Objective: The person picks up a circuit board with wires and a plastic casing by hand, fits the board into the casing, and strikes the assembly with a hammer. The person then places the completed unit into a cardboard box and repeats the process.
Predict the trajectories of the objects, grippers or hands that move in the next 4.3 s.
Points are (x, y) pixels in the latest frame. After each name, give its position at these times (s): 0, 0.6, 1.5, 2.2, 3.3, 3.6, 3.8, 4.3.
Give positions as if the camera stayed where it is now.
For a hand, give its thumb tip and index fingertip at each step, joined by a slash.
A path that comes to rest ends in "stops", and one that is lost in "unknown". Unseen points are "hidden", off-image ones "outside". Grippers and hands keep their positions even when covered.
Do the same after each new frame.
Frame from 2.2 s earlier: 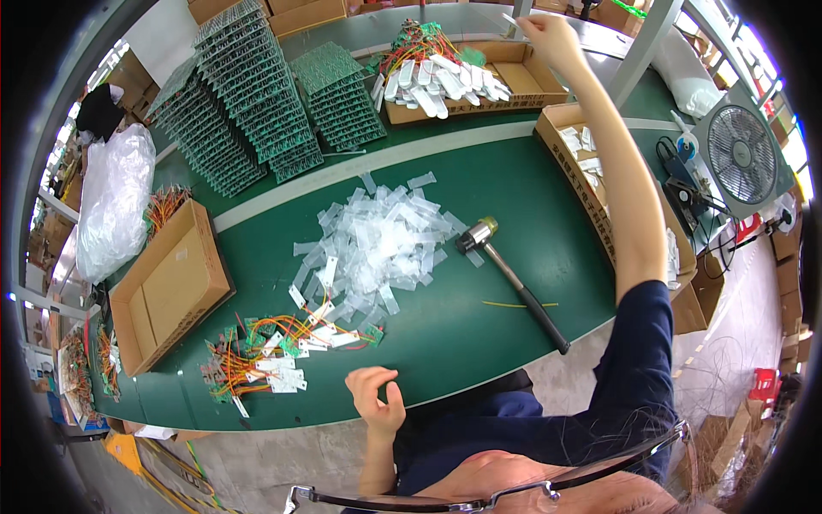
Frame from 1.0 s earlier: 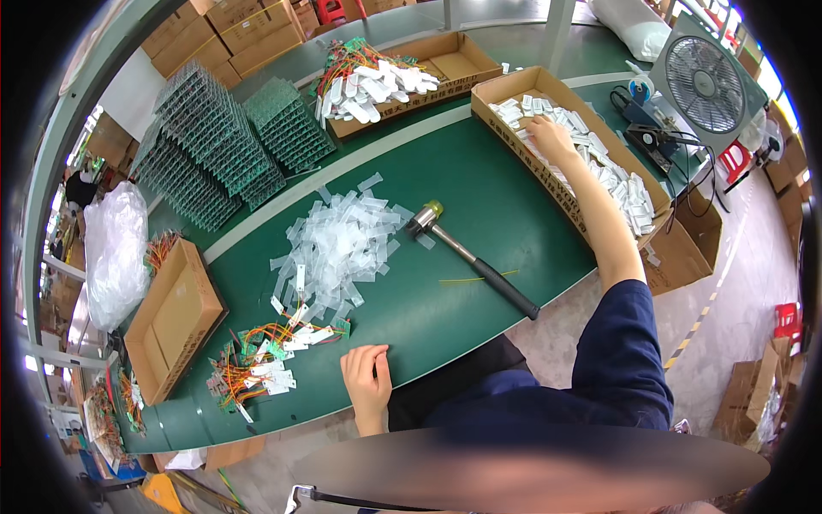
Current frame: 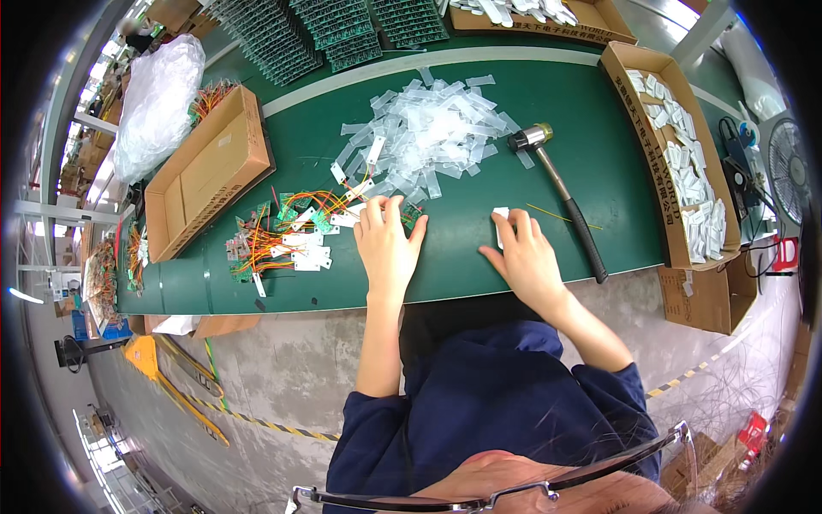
white plastic casing: (501, 225) (496, 221) (496, 223) (494, 245) stops
circuit board with wires and white strip: (407, 215) (405, 211) (390, 250) (397, 244) (404, 260) (403, 261) (403, 262) (407, 255)
left hand: (420, 218)/(399, 201) (415, 223)/(406, 198) (465, 259)/(463, 234) (478, 241)/(482, 236) (468, 262)/(470, 259) (468, 265)/(470, 261) (468, 262)/(470, 256) (468, 260)/(471, 242)
right hand: (489, 246)/(498, 214) (498, 248)/(493, 225) (500, 248)/(497, 228) (505, 257)/(499, 233) (503, 265)/(488, 246) stops

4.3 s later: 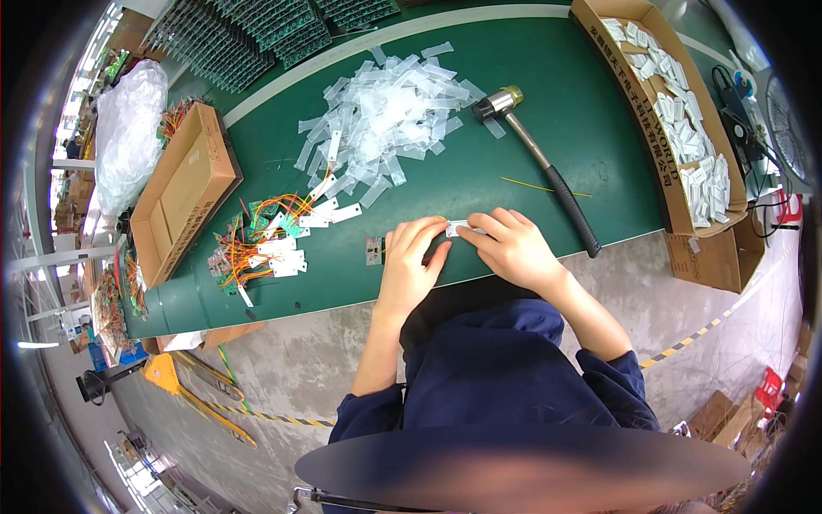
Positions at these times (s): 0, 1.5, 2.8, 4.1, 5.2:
soft-faced hammer with black grip: (542, 159) (542, 159) (542, 159) (542, 159) (540, 250)
circuit board with wires and white strip: (378, 251) (379, 228) (376, 228) hidden (376, 227)
translucent plastic cover: hidden (429, 132) (469, 212) (471, 225) (473, 222)
right hand: (480, 247)/(463, 231) (451, 143)/(453, 136) (489, 221)/(480, 211) (479, 235)/(466, 228) (585, 311)/(577, 280)

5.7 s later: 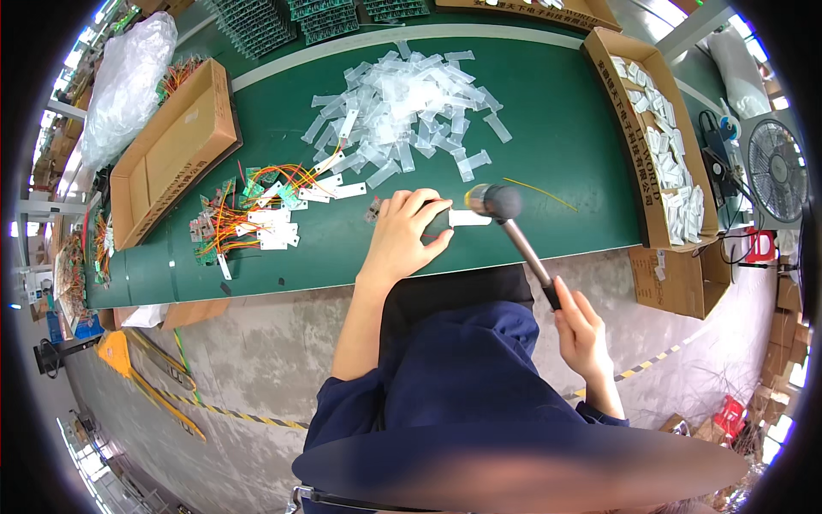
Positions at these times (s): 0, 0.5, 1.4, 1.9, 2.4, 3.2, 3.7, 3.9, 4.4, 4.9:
soft-faced hammer with black grip: (524, 245) (568, 166) stops
white plastic casing: (470, 218) (470, 218) (489, 181) outside hidden hidden hidden hidden hidden hidden
circuit board with wires and white strip: (374, 211) (375, 210) (429, 200) outside hidden hidden hidden hidden hidden hidden
translucent plastic cover: (470, 218) (470, 218) (489, 181) outside hidden hidden hidden hidden hidden hidden
white plastic casing: hidden hidden hidden hidden hidden (637, 119) (505, 186) (476, 211) stops
left hand: (446, 234)/(447, 208) (447, 233)/(448, 207) (420, 242)/(415, 226) (427, 231)/(425, 220) (422, 225)/(422, 216) (414, 216)/(416, 213) (421, 215)/(421, 216) (425, 214)/(425, 216) (374, 201)/(372, 194) (347, 201)/(345, 187)
right hand: (556, 313)/(553, 279) (576, 231)/(584, 198) (501, 196)/(491, 179) outside (640, 85)/(633, 78) (636, 123)/(633, 117) (515, 177)/(518, 170) (492, 209)/(496, 203) (480, 227)/(484, 209) (481, 226)/(485, 208)

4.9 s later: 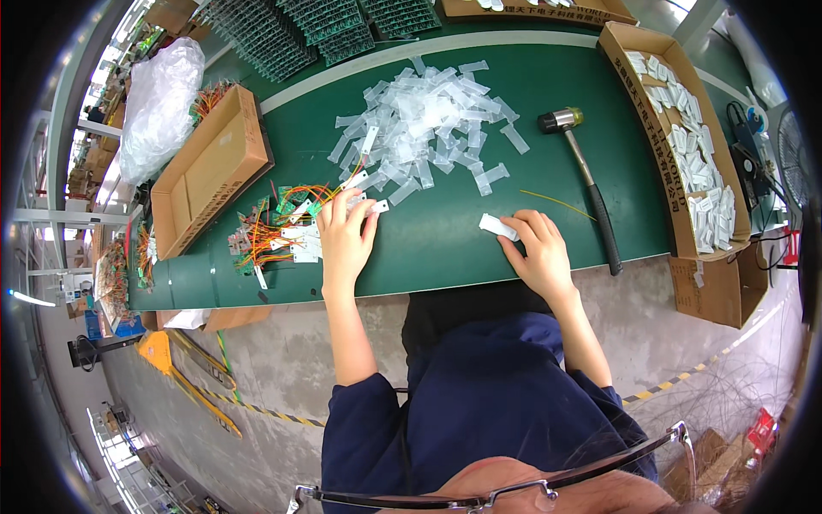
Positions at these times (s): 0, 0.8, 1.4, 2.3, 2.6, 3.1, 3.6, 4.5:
circuit board with wires and white strip: (331, 203) (293, 191) (398, 234) (401, 235) stops
left hand: (374, 216)/(371, 203) (227, 169)/(218, 163) (493, 233)/(496, 225) (482, 241)/(490, 231) (480, 245)/(494, 235) (466, 235)/(470, 229) (466, 235)/(471, 228) (472, 250)/(473, 245)

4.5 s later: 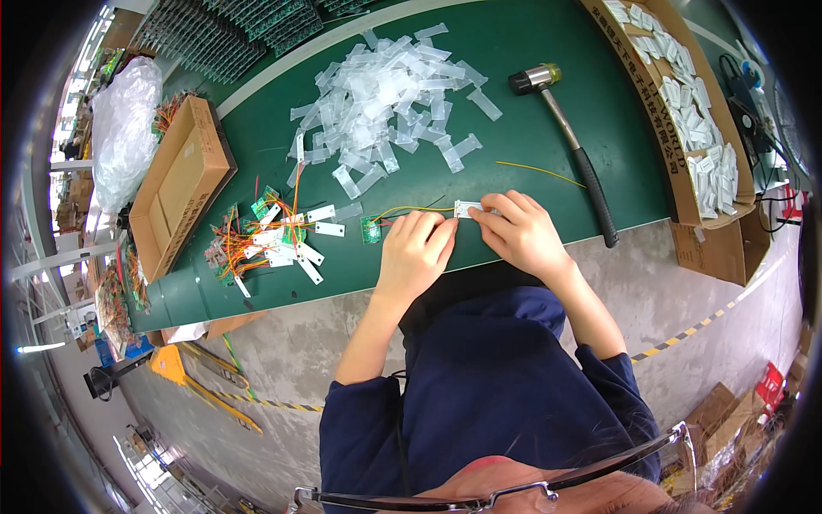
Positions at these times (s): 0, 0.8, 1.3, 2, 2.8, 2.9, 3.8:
soft-faced hammer with black grip: (572, 139) (572, 139) (572, 139) (572, 139) (572, 139) (572, 139) (561, 223)
circuit board with wires and white strip: (376, 227) (377, 204) (375, 198) stops
translucent plastic cover: (466, 145) (466, 145) (467, 145) (517, 153) (475, 207) stops
left hand: (452, 230)/(451, 226) (448, 225)/(455, 201) stops
right hand: (487, 228)/(476, 213) (487, 228)/(476, 212) (481, 182)/(470, 168) (518, 175)/(518, 157) (482, 219)/(474, 210) (481, 220)/(474, 210) (594, 292)/(594, 259)

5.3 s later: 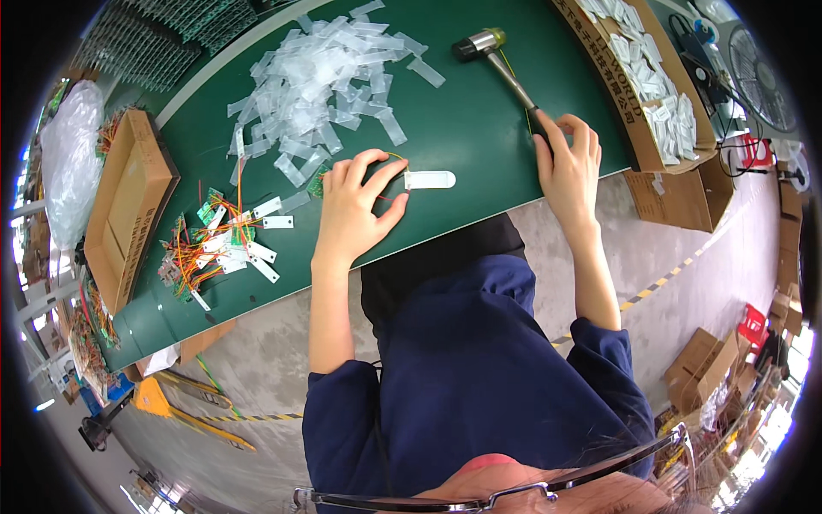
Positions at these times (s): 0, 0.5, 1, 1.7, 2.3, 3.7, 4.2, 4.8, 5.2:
white plastic casing: (430, 180) (432, 181) (455, 176) hidden hidden hidden hidden hidden hidden
circuit board with wires and white strip: (320, 182) (326, 182) (351, 167) outside hidden hidden hidden hidden hidden
translucent plastic cover: (430, 180) (432, 181) (455, 176) hidden hidden hidden hidden hidden hidden
white plastic casing: hidden hidden hidden hidden (594, 17) (451, 165) stops
left hand: (402, 197)/(403, 166) (403, 201)/(415, 174) (393, 198)/(402, 177) (392, 198)/(399, 182) (393, 190)/(395, 179) (368, 172)/(368, 164) (311, 204)/(301, 189) (290, 240)/(283, 224) (280, 237)/(269, 232)
right hand: (543, 136)/(542, 111) (437, 197)/(436, 170) (459, 189)/(463, 167) outside (599, 23)/(592, 17) (463, 165)/(461, 152) (456, 179)/(450, 159) stops

